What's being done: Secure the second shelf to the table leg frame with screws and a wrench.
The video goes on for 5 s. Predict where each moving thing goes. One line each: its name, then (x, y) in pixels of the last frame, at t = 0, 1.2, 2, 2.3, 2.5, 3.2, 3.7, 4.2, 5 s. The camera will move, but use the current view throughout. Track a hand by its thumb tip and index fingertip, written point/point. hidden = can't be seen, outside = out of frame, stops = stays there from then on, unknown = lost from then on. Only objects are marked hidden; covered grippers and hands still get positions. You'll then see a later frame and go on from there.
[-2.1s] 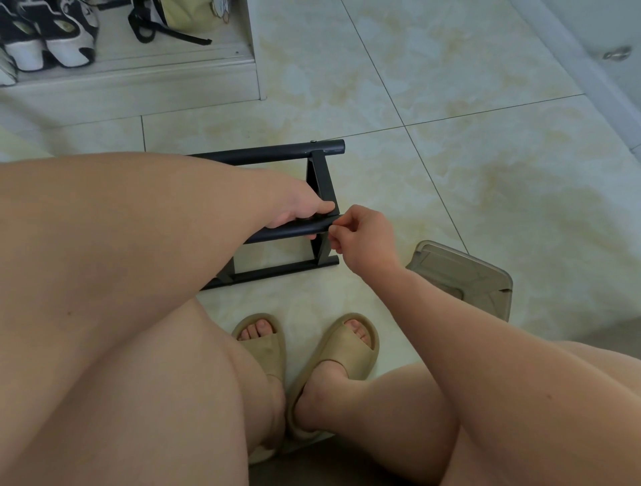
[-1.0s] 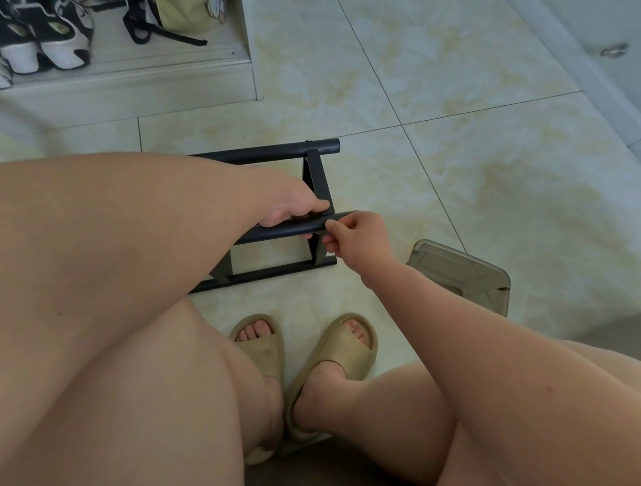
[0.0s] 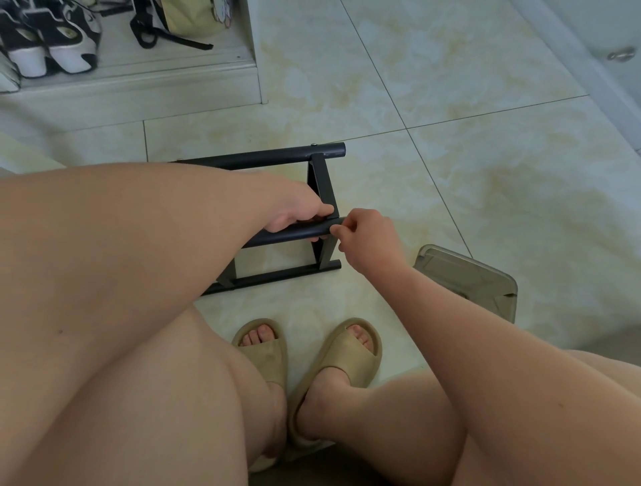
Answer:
black metal table frame with shelves: (235, 205) (192, 188) (192, 188) (192, 188) (192, 188) (192, 188) (192, 188) (178, 179) (198, 221)
silver screw: (333, 230) (322, 201) (322, 201) (322, 201) (322, 201) (322, 201) (322, 201) (324, 210) hidden
left hand: (331, 207)/(328, 227) (313, 149)/(310, 155) (414, 279)/(400, 274) (419, 278)/(413, 284) (420, 277)/(412, 282) (354, 196)/(357, 208) (287, 161)/(302, 181) (311, 181)/(297, 192) (327, 235)/(323, 243)
right hand: (336, 225)/(342, 234) (351, 208)/(350, 182) (458, 317)/(449, 313) (445, 324)/(444, 318) (446, 323)/(444, 320) (401, 178)/(402, 178) (299, 157)/(291, 150) (323, 208)/(334, 204) (328, 268)/(320, 182)

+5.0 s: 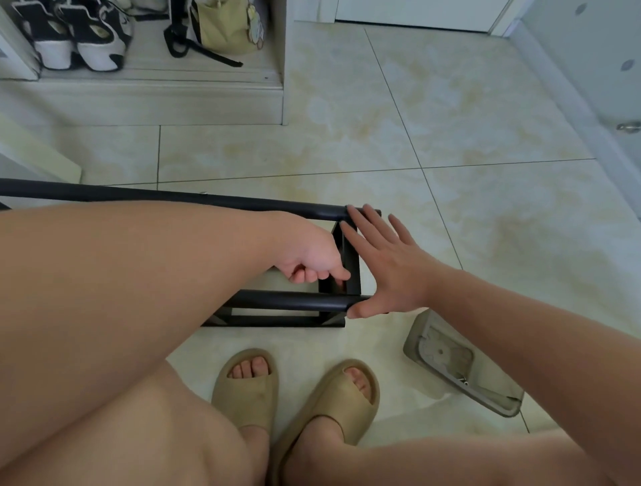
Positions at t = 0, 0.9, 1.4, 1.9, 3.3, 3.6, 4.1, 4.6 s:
black metal table frame with shelves: (210, 246) (208, 232) (204, 201) stops
left hand: (345, 275)/(337, 282) (342, 250)/(336, 261) (304, 233)/(326, 234) (326, 238)/(335, 238) (330, 242)/(339, 246) stops
right hand: (343, 313)/(343, 219) (329, 284)/(325, 200) (324, 255)/(314, 178) (324, 254)/(315, 179) (323, 256)/(314, 183) stops

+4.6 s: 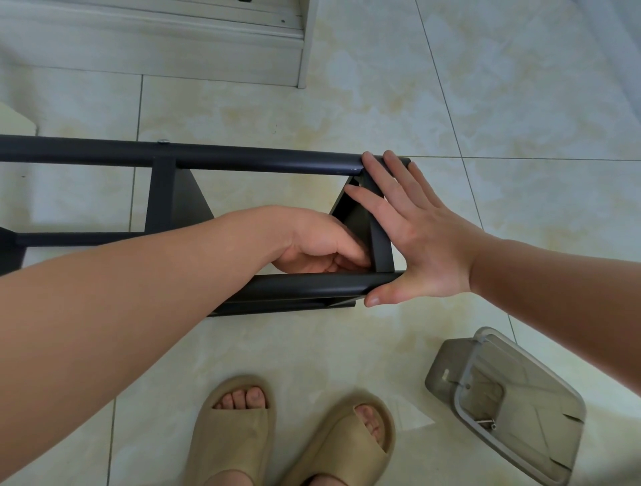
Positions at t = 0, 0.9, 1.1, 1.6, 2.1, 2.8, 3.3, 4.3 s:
right hand: (357, 302)/(347, 185) (356, 302)/(346, 187) (356, 302)/(347, 186) (356, 301)/(349, 181) (356, 301)/(353, 173) stops

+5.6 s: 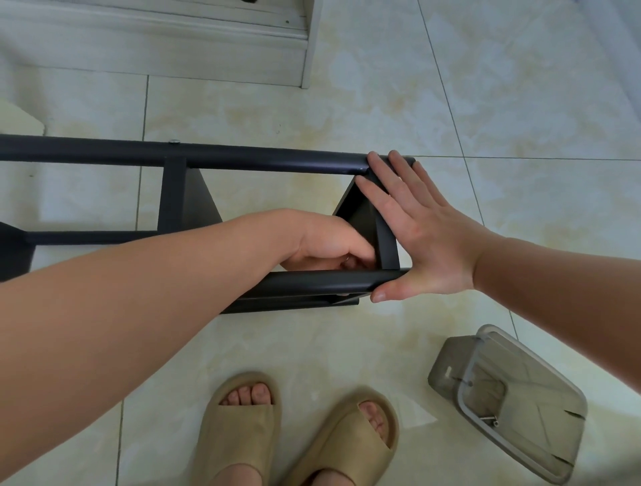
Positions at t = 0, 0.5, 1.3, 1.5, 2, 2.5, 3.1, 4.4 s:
black metal table frame with shelves: (187, 208) (188, 212) (193, 312) (193, 310) (196, 284) (200, 291) (209, 293) (212, 297)
left hand: (368, 270)/(371, 283) (374, 300)/(387, 306) (373, 353)/(381, 363) (376, 352)/(390, 365) (376, 337)/(389, 348) (385, 322)/(397, 327) (381, 325)/(397, 325) (382, 325)/(401, 329)
right hand: (364, 297)/(357, 176) (369, 339)/(375, 214) (394, 434)/(396, 255) (389, 430)/(396, 254) (384, 399)/(395, 245) (391, 368)/(395, 229) (388, 368)/(391, 229) (388, 372)/(402, 224)

